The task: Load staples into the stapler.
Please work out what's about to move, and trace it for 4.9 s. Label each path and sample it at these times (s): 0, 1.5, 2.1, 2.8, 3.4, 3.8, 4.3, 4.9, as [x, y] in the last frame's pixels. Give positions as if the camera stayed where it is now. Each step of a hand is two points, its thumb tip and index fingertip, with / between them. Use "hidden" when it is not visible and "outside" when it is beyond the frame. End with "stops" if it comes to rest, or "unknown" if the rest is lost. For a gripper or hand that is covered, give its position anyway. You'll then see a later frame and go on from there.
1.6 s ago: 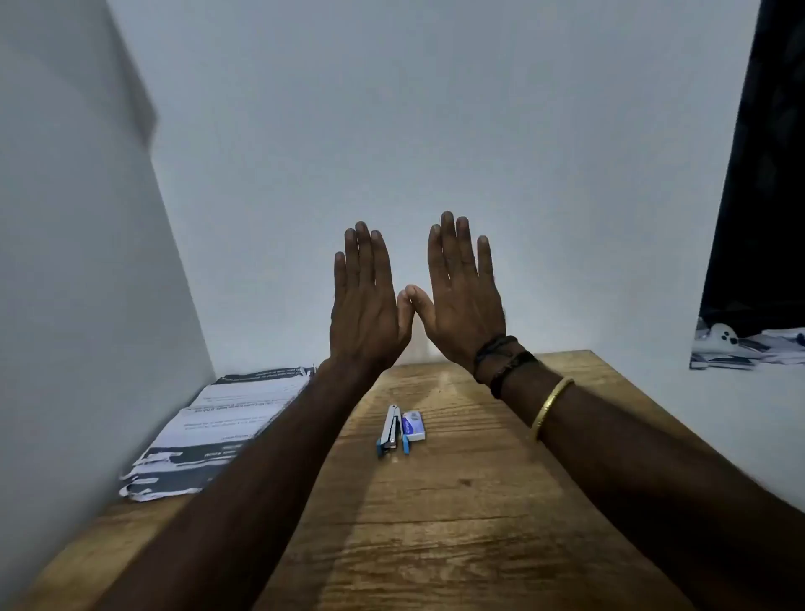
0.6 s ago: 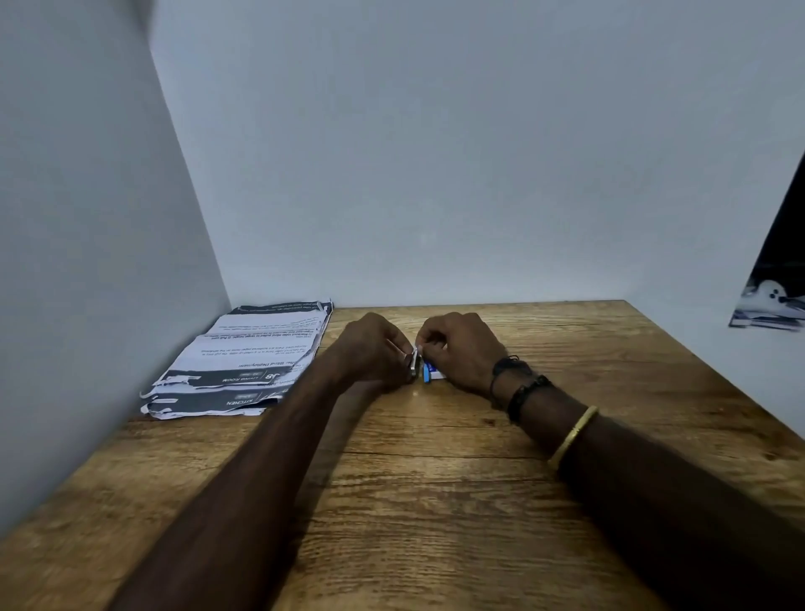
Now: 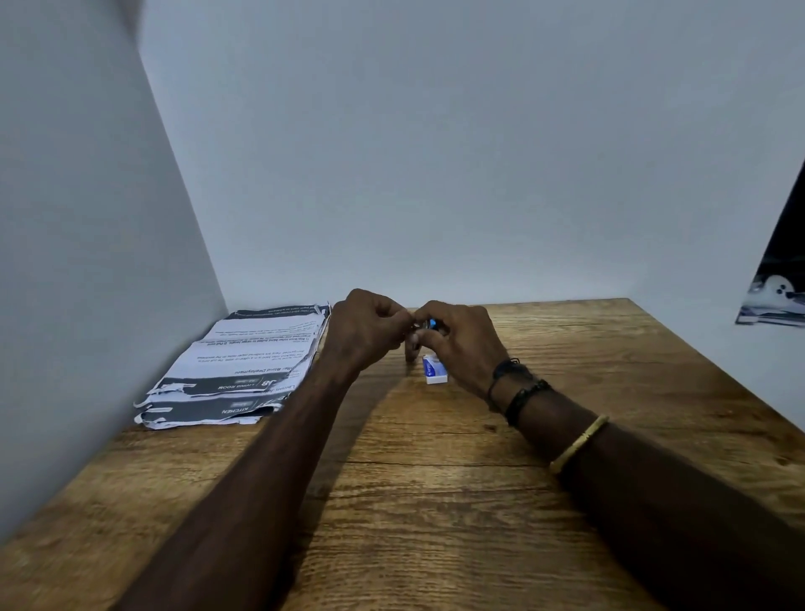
left hand: [413, 311]/[411, 326] [419, 324]/[408, 354] [431, 322]/[422, 347] [416, 326]/[419, 338] [416, 352]/[417, 345] [415, 343]/[419, 338] [411, 351]/[416, 342] [409, 353]/[415, 349]
right hand: [415, 329]/[413, 324] [437, 329]/[426, 321] [437, 336]/[429, 325] [443, 337]/[434, 329] [448, 333]/[440, 322] [447, 316]/[442, 317] [454, 333]/[437, 328] [452, 338]/[435, 330]

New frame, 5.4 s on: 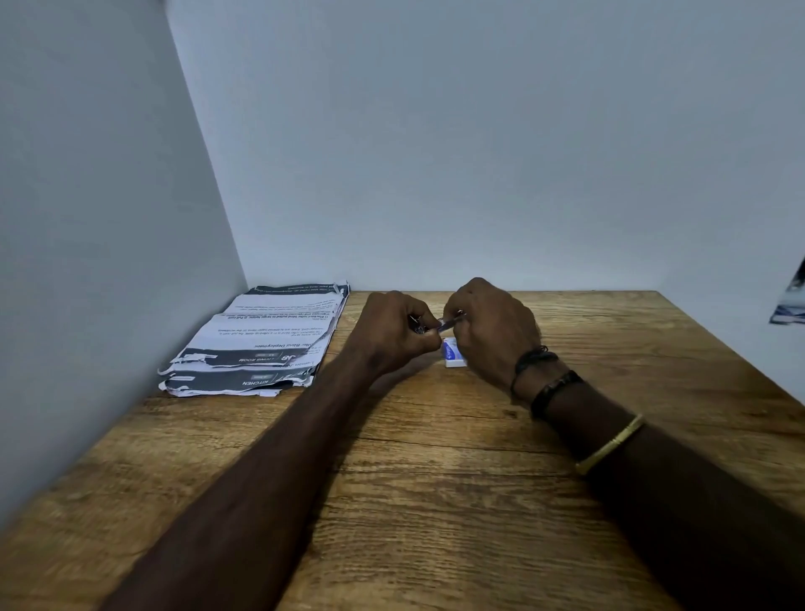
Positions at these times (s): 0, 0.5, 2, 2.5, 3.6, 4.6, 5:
silver and blue stapler: [436, 326] [425, 328] [414, 341] [379, 355] stops
small blue and white staple box: [453, 353] [453, 353] [453, 353] [447, 309] [407, 298] stops
left hand: [433, 337]/[439, 332] [433, 339]/[440, 335] [422, 349]/[409, 344] [412, 286]/[412, 291] [415, 290]/[398, 292] [409, 286]/[398, 297] [415, 313]/[404, 300]
right hand: [464, 320]/[448, 322] [448, 318]/[448, 332] [436, 339]/[450, 336] [440, 314]/[449, 297] [416, 309]/[424, 293] [422, 322]/[433, 318] [432, 317]/[430, 311]

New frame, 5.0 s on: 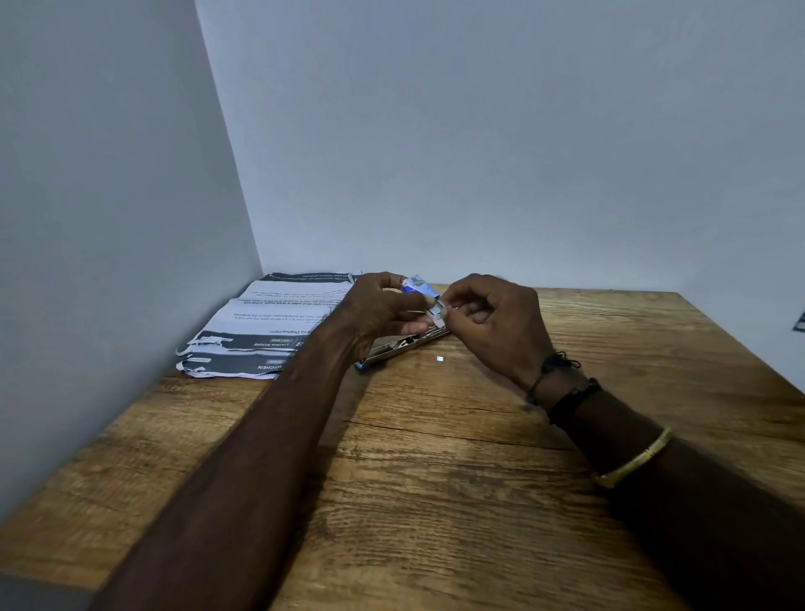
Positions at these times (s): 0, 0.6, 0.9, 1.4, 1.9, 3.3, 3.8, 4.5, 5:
small blue and white staple box: [424, 295] [428, 301] [429, 301] [429, 302] [431, 307] [405, 291] [410, 295] [435, 311] [434, 309]
left hand: [433, 305]/[422, 292] [436, 310]/[427, 298] [436, 310]/[429, 299] [436, 312]/[426, 297] [436, 314]/[425, 309] [410, 296]/[397, 291] [415, 301]/[401, 294] [442, 313]/[427, 310] [438, 313]/[429, 308]
right hand: [450, 309]/[448, 303] [451, 313]/[444, 308] [453, 311]/[446, 309] [454, 303]/[450, 306] [455, 300]/[446, 305] [453, 340]/[441, 337] [450, 344]/[442, 351] [454, 307]/[448, 307] [459, 306]/[446, 307]

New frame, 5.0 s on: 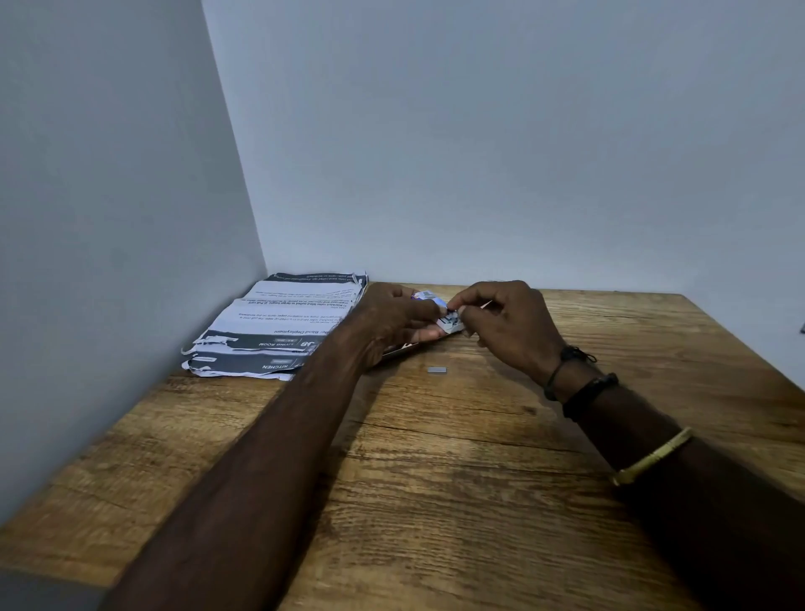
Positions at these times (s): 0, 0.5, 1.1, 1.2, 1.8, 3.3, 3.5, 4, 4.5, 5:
silver and blue stapler: [405, 349] [405, 349] [405, 349] [405, 349] [405, 349] [405, 349] [405, 349] [405, 349] [405, 349] [433, 336]
small blue and white staple box: [439, 311] [433, 300] [445, 305] [446, 305] [443, 303] [442, 308] [446, 308] [459, 309] [471, 349] [476, 353]
left hand: [443, 315]/[434, 310] [438, 309]/[433, 301] [440, 304]/[446, 298] [442, 304]/[448, 300] [447, 306]/[450, 303] [437, 295]/[435, 300] [439, 291]/[443, 297] [451, 298]/[442, 304] [440, 313]/[423, 307] [430, 345]/[422, 344]
right hand: [464, 308]/[451, 309] [453, 309]/[456, 305] [459, 311]/[467, 305] [458, 310]/[468, 307] [459, 307]/[455, 299] [452, 317]/[457, 309] [449, 316]/[462, 307] [448, 317]/[470, 315] [470, 363]/[484, 351] [431, 375]/[431, 369]

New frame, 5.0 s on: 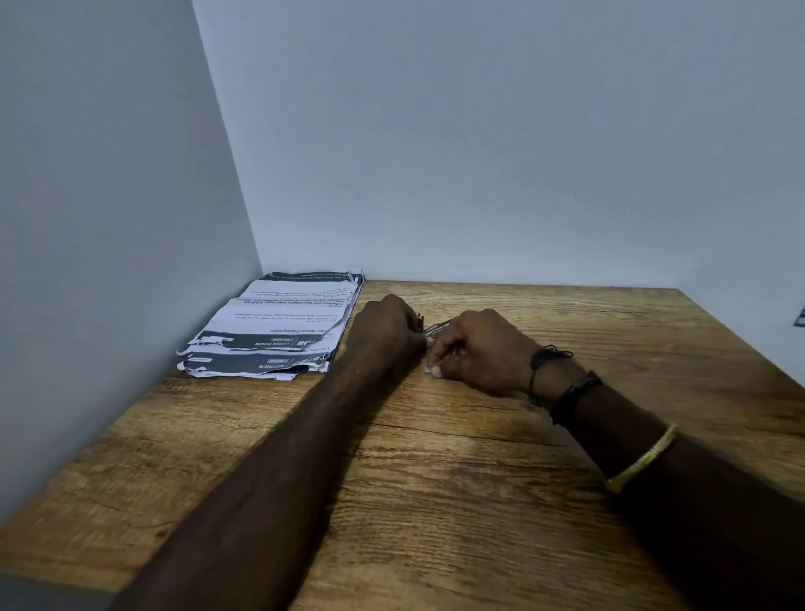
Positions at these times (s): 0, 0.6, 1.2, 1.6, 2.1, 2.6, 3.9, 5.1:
silver and blue stapler: [428, 330] [446, 317] [448, 317] [447, 317] [450, 324] [452, 321] [457, 309] [457, 311]
strip of staples: [430, 369] [455, 318] [456, 318] [455, 318] [457, 326] [457, 324] hidden hidden
left hand: [426, 341]/[418, 340] [445, 322]/[439, 313] [450, 321]/[444, 312] [450, 320]/[444, 312] [452, 329]/[450, 319] [450, 322]/[448, 315] [438, 302]/[442, 307] [447, 308]/[458, 301]
right hand: [428, 371]/[427, 365] [463, 310]/[463, 310] [463, 312]/[462, 311] [464, 308]/[461, 310] [467, 321]/[464, 323] [465, 319]/[462, 320] [481, 309]/[485, 306] [479, 308]/[472, 303]

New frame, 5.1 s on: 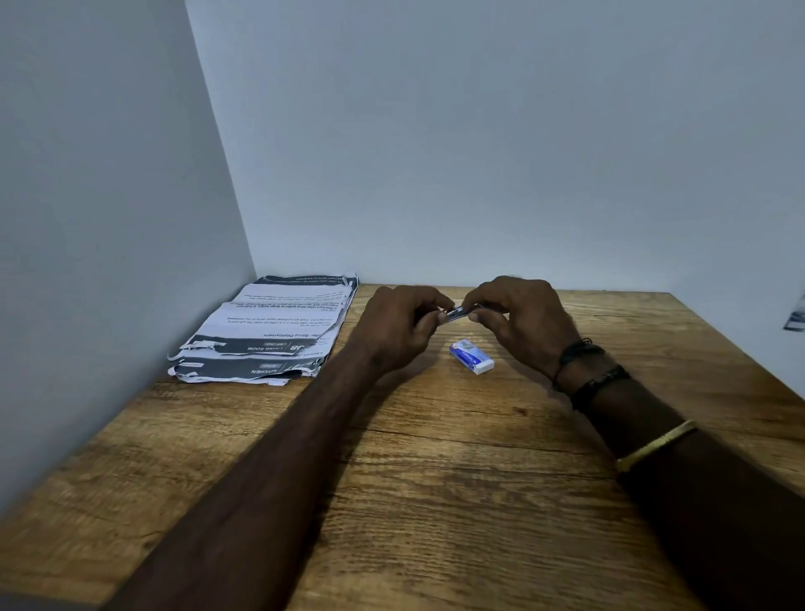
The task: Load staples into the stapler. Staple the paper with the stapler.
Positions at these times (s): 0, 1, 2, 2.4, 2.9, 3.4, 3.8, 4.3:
silver and blue stapler: [450, 315] [430, 348] [447, 310] [441, 318] [446, 346] [442, 388] [422, 365] [422, 365]
left hand: [441, 312]/[452, 305] [421, 320]/[429, 316] [450, 284]/[449, 308] [443, 285]/[438, 317] [459, 326]/[429, 331] [473, 346]/[436, 360] [344, 297]/[346, 304] [343, 317]/[320, 314]
right hand: [473, 312]/[466, 307] [453, 353]/[431, 320] [444, 325]/[452, 290] [451, 309]/[450, 300] [454, 362]/[467, 356] [460, 379]/[472, 362] [375, 297]/[370, 306] [350, 301]/[344, 305]

